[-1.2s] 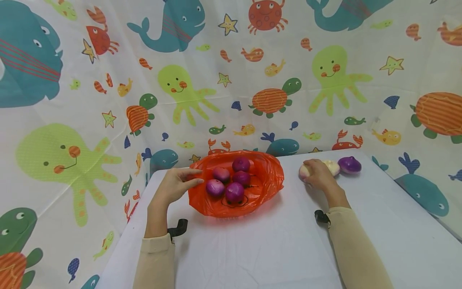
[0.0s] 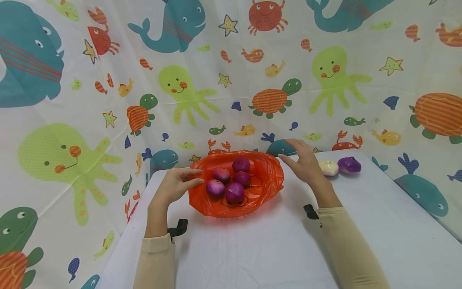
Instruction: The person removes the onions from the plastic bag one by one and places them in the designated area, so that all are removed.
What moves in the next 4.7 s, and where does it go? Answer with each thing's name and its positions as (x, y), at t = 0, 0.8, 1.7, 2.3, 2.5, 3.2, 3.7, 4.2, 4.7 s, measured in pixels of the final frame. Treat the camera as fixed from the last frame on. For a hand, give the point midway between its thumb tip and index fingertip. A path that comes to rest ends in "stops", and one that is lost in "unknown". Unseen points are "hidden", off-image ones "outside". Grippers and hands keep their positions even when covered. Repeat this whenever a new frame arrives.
right hand: (278, 149) (253, 159) (236, 174) (229, 184) (229, 187) (228, 195) (229, 198) stops

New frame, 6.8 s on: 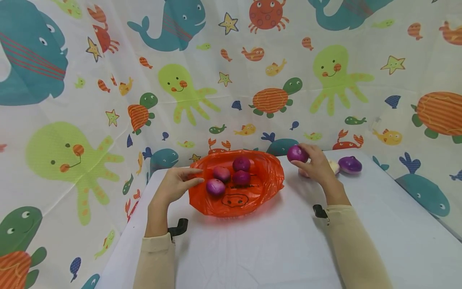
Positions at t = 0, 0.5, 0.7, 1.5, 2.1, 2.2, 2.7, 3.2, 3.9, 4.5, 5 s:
purple onion: (297, 155) (294, 162) (293, 164) (292, 168) stops
right hand: (291, 153) (289, 161) (288, 163) (286, 169) (286, 172) (286, 172) (287, 171) (287, 171) (285, 161) (272, 151) (247, 165)

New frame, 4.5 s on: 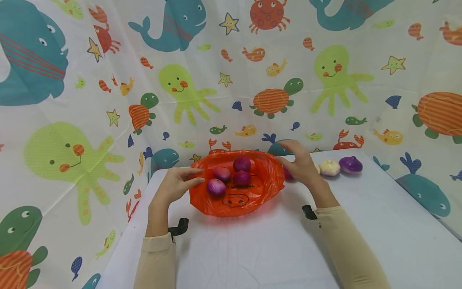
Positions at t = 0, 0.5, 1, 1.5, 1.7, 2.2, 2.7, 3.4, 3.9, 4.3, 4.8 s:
purple onion: (243, 177) (243, 177) (243, 177) (241, 177) (241, 177) (240, 181) (239, 184) (251, 172) (256, 169) (262, 163) (276, 156)
right hand: (273, 152) (248, 166) (233, 173) (231, 176) (231, 178) (232, 181) (230, 184) (243, 174) (249, 172) (257, 166) (270, 159)

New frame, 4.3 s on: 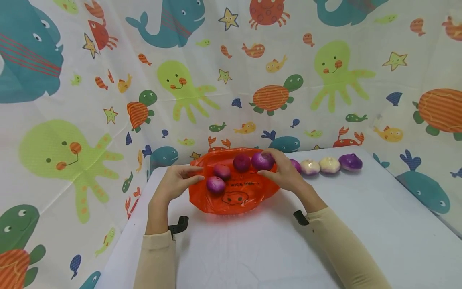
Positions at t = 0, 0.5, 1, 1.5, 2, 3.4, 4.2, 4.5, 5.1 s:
purple onion: (262, 161) (275, 154) (293, 149) (305, 154) (315, 155) (349, 164) (354, 169) (357, 172) (360, 174)
right hand: (256, 164) (270, 157) (289, 151) (300, 154) (310, 155) (342, 165) (350, 169) (352, 172) (355, 174)

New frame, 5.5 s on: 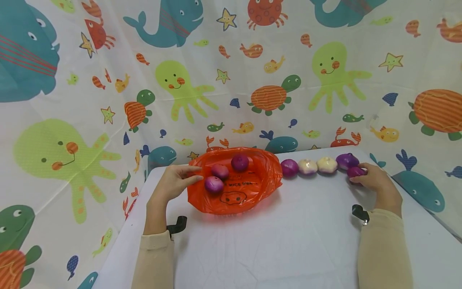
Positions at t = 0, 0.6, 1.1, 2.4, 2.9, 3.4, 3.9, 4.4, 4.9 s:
purple onion: (240, 162) (240, 162) (240, 162) (240, 162) (239, 163) (238, 168) (238, 172) stops
right hand: (353, 173) (338, 155) (301, 146) (233, 169) (232, 167) (231, 168) (231, 173) stops

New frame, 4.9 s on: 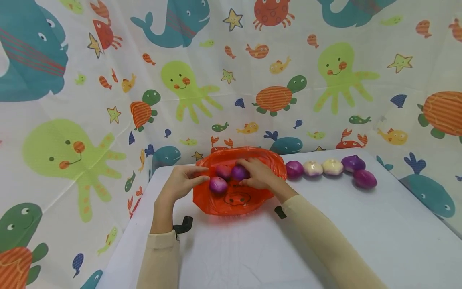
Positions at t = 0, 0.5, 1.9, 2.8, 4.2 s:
purple onion: (240, 172) (264, 160) (296, 157) (317, 160) (333, 169)
right hand: (233, 173) (255, 164) (290, 159) (308, 161) (326, 170)

